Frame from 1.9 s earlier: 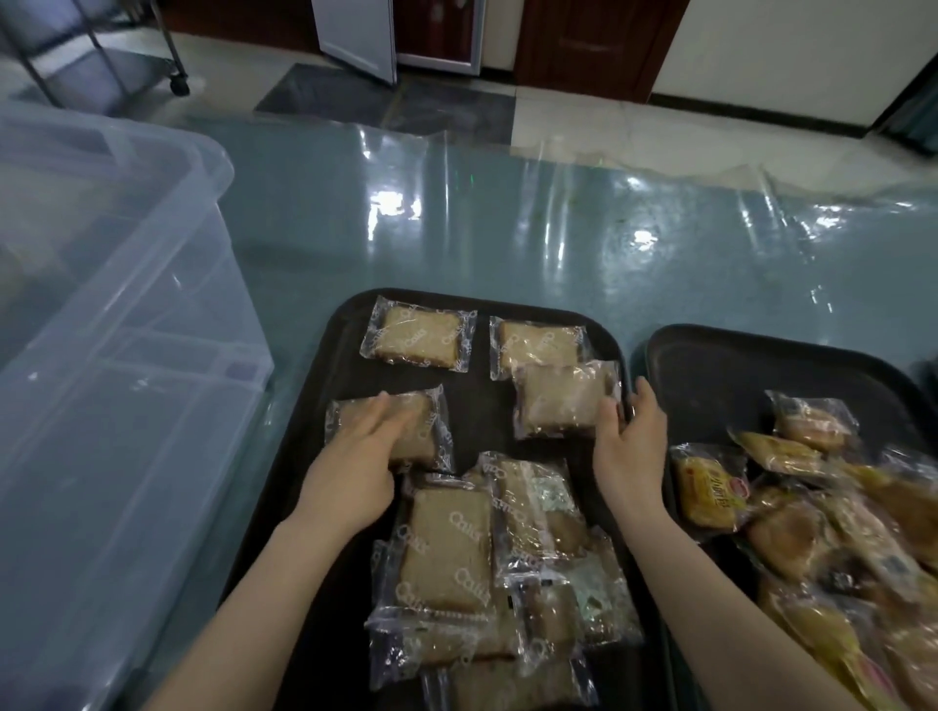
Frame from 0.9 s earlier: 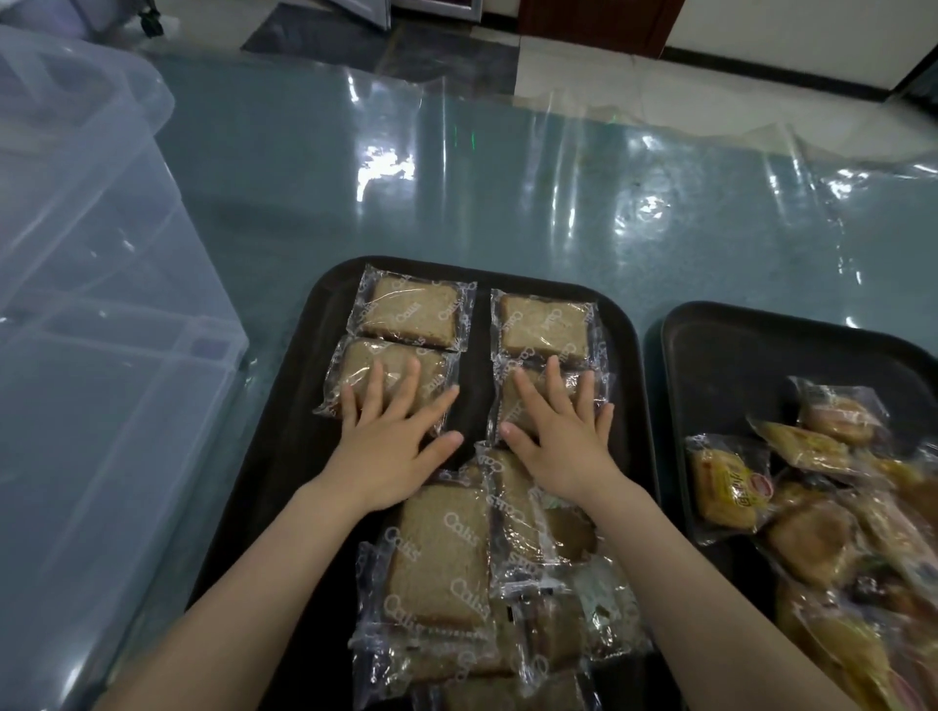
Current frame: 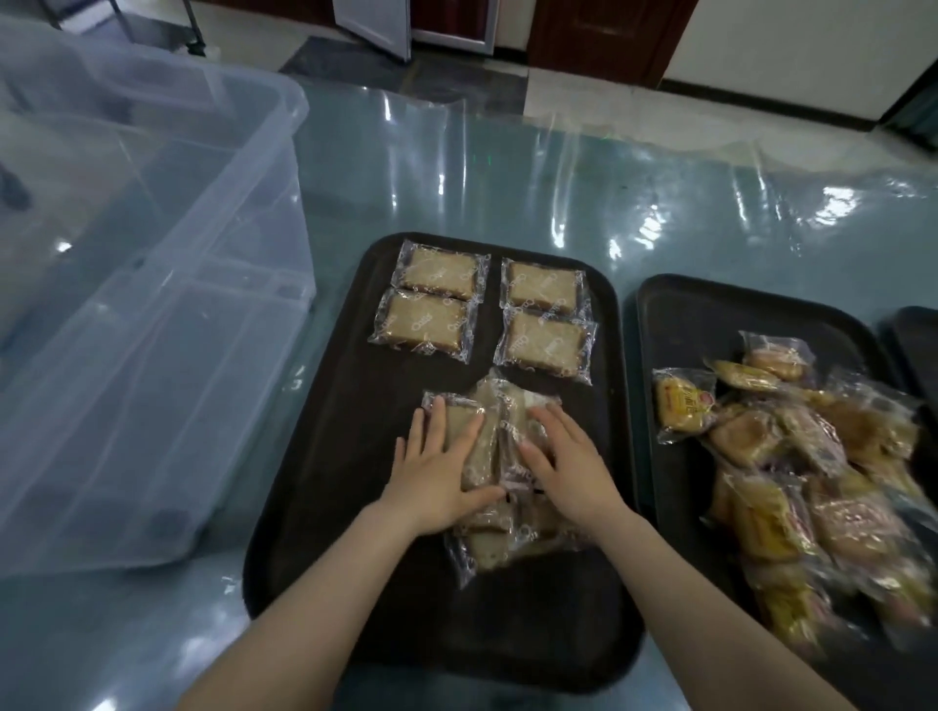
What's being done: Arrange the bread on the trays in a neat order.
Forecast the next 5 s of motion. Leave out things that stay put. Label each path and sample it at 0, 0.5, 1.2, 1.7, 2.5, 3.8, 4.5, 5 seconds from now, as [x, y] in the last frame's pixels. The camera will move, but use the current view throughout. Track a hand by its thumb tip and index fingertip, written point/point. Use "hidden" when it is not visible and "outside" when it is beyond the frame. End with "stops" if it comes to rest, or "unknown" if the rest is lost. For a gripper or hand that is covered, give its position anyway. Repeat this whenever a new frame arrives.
wrapped brown bread slice: [457, 437] [416, 456] [382, 422] [411, 389] [422, 384] stops
wrapped brown bread slice: [501, 410] [489, 420] [484, 427] [530, 415] [538, 409] stops
wrapped brown bread slice: [481, 516] [481, 516] [481, 516] [481, 516] [445, 534] [381, 495] stops
wrapped brown bread slice: [531, 435] [524, 468] [616, 515] [616, 515] [591, 504] [570, 462] [566, 500] [566, 500]
wrapped brown bread slice: hidden hidden hidden hidden hidden [487, 528] [484, 586] [459, 583]
wrapped brown bread slice: hidden [552, 568] [552, 568] [552, 568] [552, 568] [552, 568] [582, 542] [562, 597]
left hand: [503, 492]/[480, 409] [378, 506]/[434, 449] [421, 499]/[421, 420] [443, 454]/[448, 389] [449, 528]/[456, 465] [505, 601]/[497, 517] [429, 606]/[474, 565] [524, 661]/[497, 541]
right hand: [520, 440]/[527, 406] [528, 506]/[514, 461] [511, 451]/[511, 417] [493, 427]/[499, 386] [554, 502]/[576, 479] [555, 515]/[574, 458] [610, 554]/[619, 524] [548, 640]/[550, 551]

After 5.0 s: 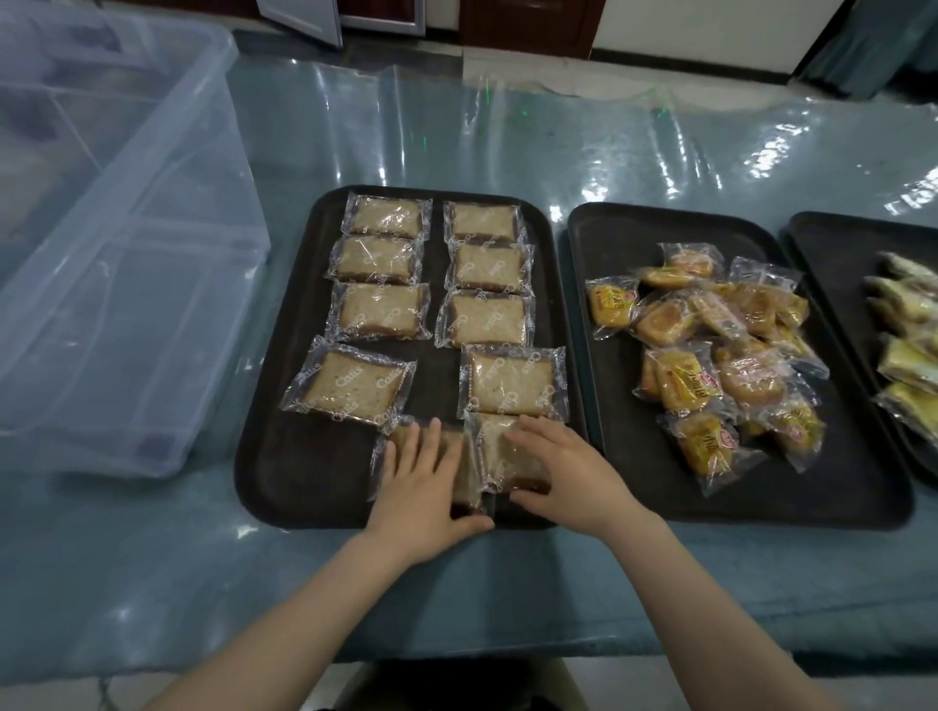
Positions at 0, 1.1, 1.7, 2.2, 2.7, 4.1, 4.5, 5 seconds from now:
wrapped brown bread slice: [352, 386] [352, 386] [323, 380] [370, 385] [378, 395] [362, 388] stops
wrapped brown bread slice: [513, 384] [513, 384] [508, 379] [484, 383] stops
wrapped brown bread slice: [429, 462] [342, 473] [338, 478] [338, 478] [338, 478] [351, 463] [343, 467] [343, 467]
wrapped brown bread slice: [516, 454] [513, 439] [484, 468] [484, 468] [484, 468] [474, 467] stops
left hand: [490, 511]/[459, 425] [374, 503]/[377, 449] [344, 418]/[337, 377] [383, 400]/[394, 356] [405, 378]/[392, 327] [387, 493]/[380, 416] [414, 469]/[404, 392] [580, 384]/[560, 324]
right hand: [508, 490]/[504, 423] [496, 474]/[493, 420] [465, 431]/[487, 381] [466, 408]/[475, 366] [464, 405]/[475, 364] [447, 465]/[465, 408] [455, 460]/[480, 402] [631, 384]/[636, 339]

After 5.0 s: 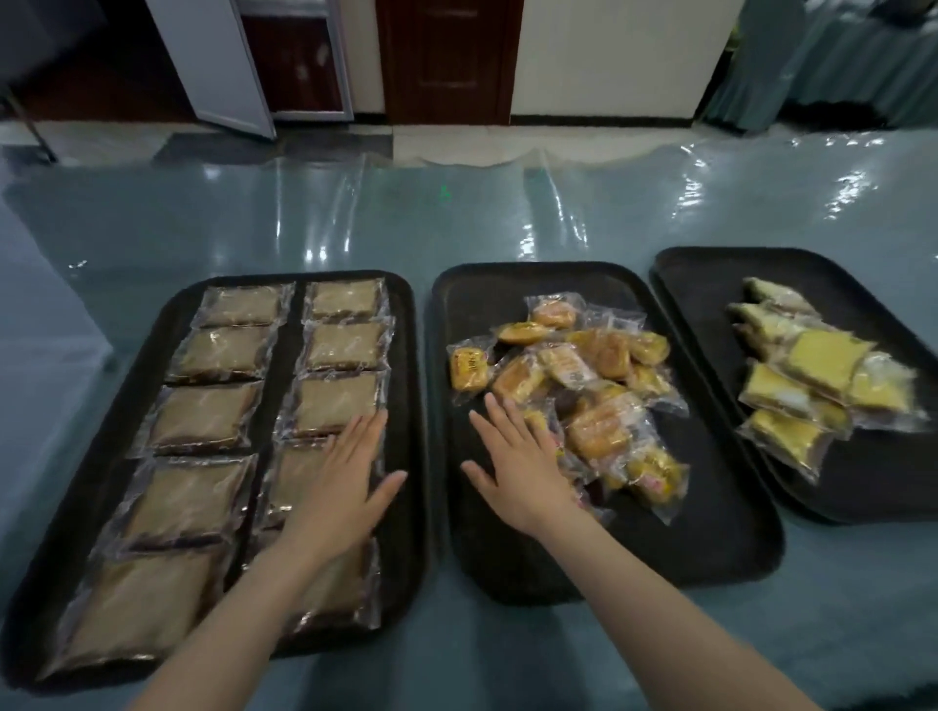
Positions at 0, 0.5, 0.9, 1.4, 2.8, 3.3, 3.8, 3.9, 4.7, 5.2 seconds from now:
wrapped yellow cake slice: [824, 359] [824, 359] [824, 359] [829, 357] [708, 271] [711, 272] [719, 271] [725, 269] [733, 267] [733, 267]
wrapped yellow cake slice: [777, 295] [777, 295] [777, 295] [777, 295] [805, 258] [780, 273] [796, 266] [802, 263] stops
wrapped yellow cake slice: [769, 325] [769, 325] [769, 325] [769, 325] [769, 325] [769, 325] [769, 325] [769, 325] [788, 272] [764, 305]
wrapped yellow cake slice: hidden hidden [840, 340] [840, 340] [840, 340] [840, 340] [840, 340] [840, 340] [882, 274] [835, 311]
left hand: [402, 466]/[380, 404] [609, 417]/[597, 360] [737, 403]/[727, 355] [831, 363]/[815, 335] [728, 290]/[727, 263] [739, 296]/[730, 267] [758, 297]/[733, 269] [764, 297]/[737, 270] [783, 265]/[766, 223] [785, 315]/[779, 295]
right hand: [467, 456]/[474, 405] [705, 425]/[701, 389] [859, 413]/[845, 389] [846, 339]/[838, 322] [817, 266]/[814, 255] [811, 261]/[817, 262] [777, 286]/[771, 263] [784, 286]/[778, 262] [895, 272]/[914, 262] [859, 322]/[857, 322]

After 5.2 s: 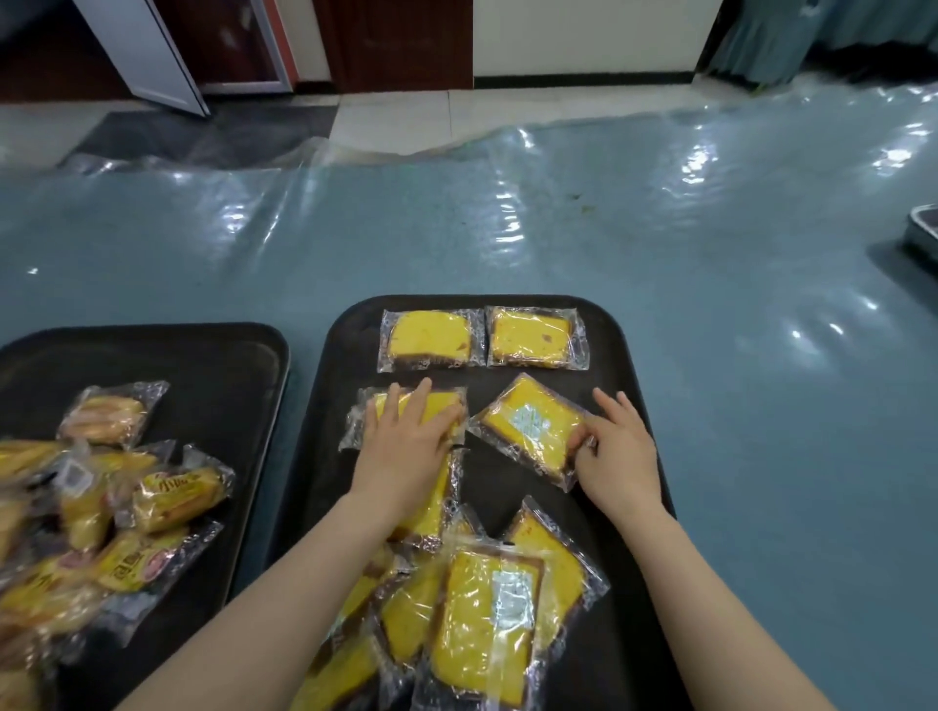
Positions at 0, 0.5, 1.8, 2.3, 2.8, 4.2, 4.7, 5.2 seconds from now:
wrapped yellow cake slice: [533, 425] [528, 423] [539, 403] stops
wrapped yellow cake slice: [425, 501] [425, 501] [425, 501] [388, 517] [431, 486] [409, 485] stops
wrapped yellow cake slice: [550, 569] [550, 569] [550, 569] [564, 517] [566, 455] [554, 502] stops
wrapped yellow cake slice: [485, 623] [485, 623] [485, 623] [485, 623] [485, 623] [588, 660] [588, 660] [595, 667]
wrapped yellow cake slice: [412, 608] [412, 608] [412, 608] [412, 608] [412, 608] [480, 668] [470, 683] [446, 634]
left hand: [446, 431]/[458, 394] [453, 425]/[460, 376] [437, 499]/[415, 438] [383, 491]/[334, 431] [429, 493]/[447, 442] [488, 710]/[486, 612] outside/[453, 602] [427, 642]/[397, 544]
right hand: [579, 441]/[563, 447] [528, 463]/[529, 409] [502, 430]/[504, 380] [568, 496]/[565, 488] [623, 455]/[626, 434] [574, 675]/[655, 610] outside/[603, 622] [647, 608]/[628, 572]

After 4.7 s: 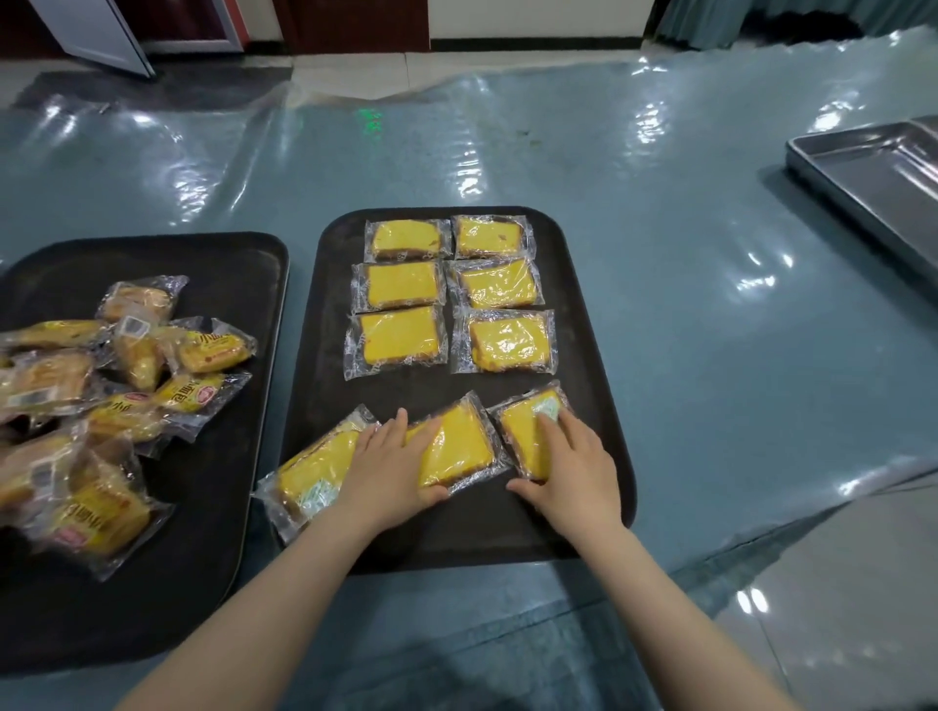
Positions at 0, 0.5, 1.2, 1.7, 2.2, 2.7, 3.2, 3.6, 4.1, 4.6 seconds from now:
wrapped yellow cake slice: [533, 431] [534, 412] [527, 416] [527, 416] [527, 416] [527, 416] [527, 416] [527, 416] [527, 412] [523, 403]
wrapped yellow cake slice: [451, 446] [432, 418] [418, 420] [412, 400] stops
wrapped yellow cake slice: [319, 472] [319, 472] [332, 463] [338, 485] [346, 516] [354, 514] [397, 503] [392, 480] [402, 497] [402, 497]
wrapped yellow cake slice: hidden hidden [357, 462] [375, 477] [400, 508] [404, 500] [520, 494] [525, 492] stops
left hand: [449, 485]/[436, 410] [419, 432]/[392, 369] [356, 487]/[309, 418] [381, 508]/[362, 427] [424, 560]/[410, 451] [388, 560]/[362, 460] [431, 557]/[423, 455] [407, 494]/[411, 488] [418, 433]/[418, 420] [446, 464]/[423, 399]
right hand: [511, 475]/[544, 410] [569, 379]/[557, 363] [452, 443]/[447, 401] [419, 425]/[408, 394] [422, 528]/[415, 475] [416, 488]/[429, 491] [570, 487]/[580, 494] [569, 483]/[569, 459] [486, 441]/[509, 392] [493, 416]/[503, 370]

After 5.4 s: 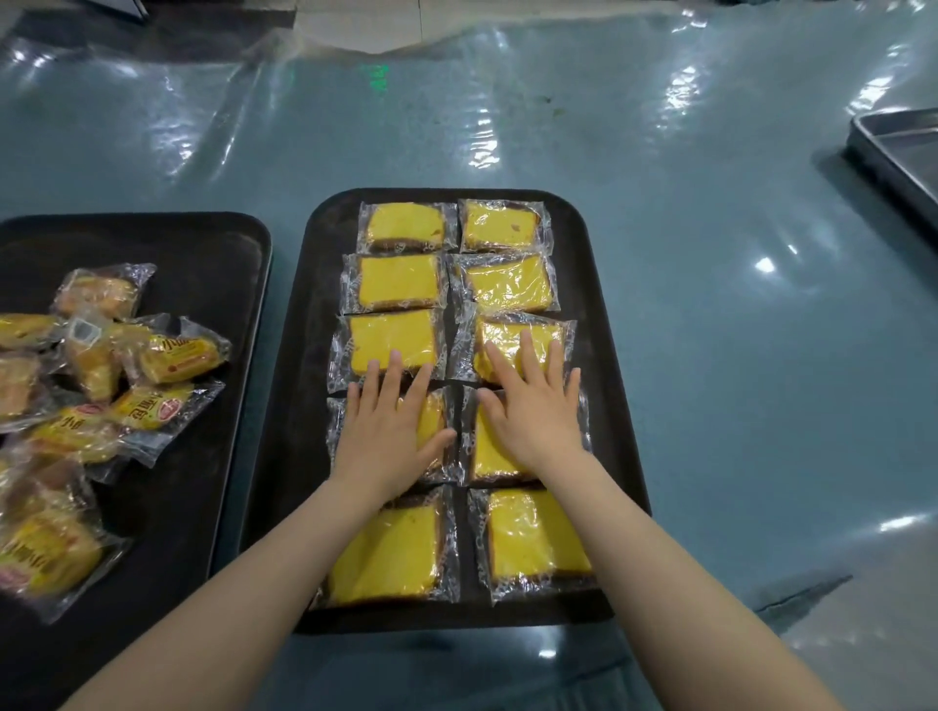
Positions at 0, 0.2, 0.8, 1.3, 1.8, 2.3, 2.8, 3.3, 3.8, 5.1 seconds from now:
small bun in yellow-label wrapper: [21, 330] [21, 330] [21, 330] [21, 330] [21, 330] [11, 331] [78, 304] [36, 268] [50, 269] [21, 264]
small bun in yellow-label wrapper: [98, 293] [98, 293] [98, 293] [98, 293] [98, 293] [98, 293] [90, 289] [69, 263] [79, 271] [62, 257]
left hand: [451, 425]/[423, 358] [452, 417]/[424, 356] [427, 377]/[401, 319] [336, 388]/[303, 330] [9, 456]/outside outside outside outside [52, 305]/[13, 247] [5, 284]/outside
right hand: [480, 384]/[490, 339] [481, 381]/[483, 348] [471, 315]/[483, 279] [365, 331]/[380, 290] [113, 411]/[124, 358] [56, 339]/[61, 289] [88, 305]/[87, 288] [51, 250]/[81, 238] [58, 277]/[82, 228] [48, 259]/[61, 215]

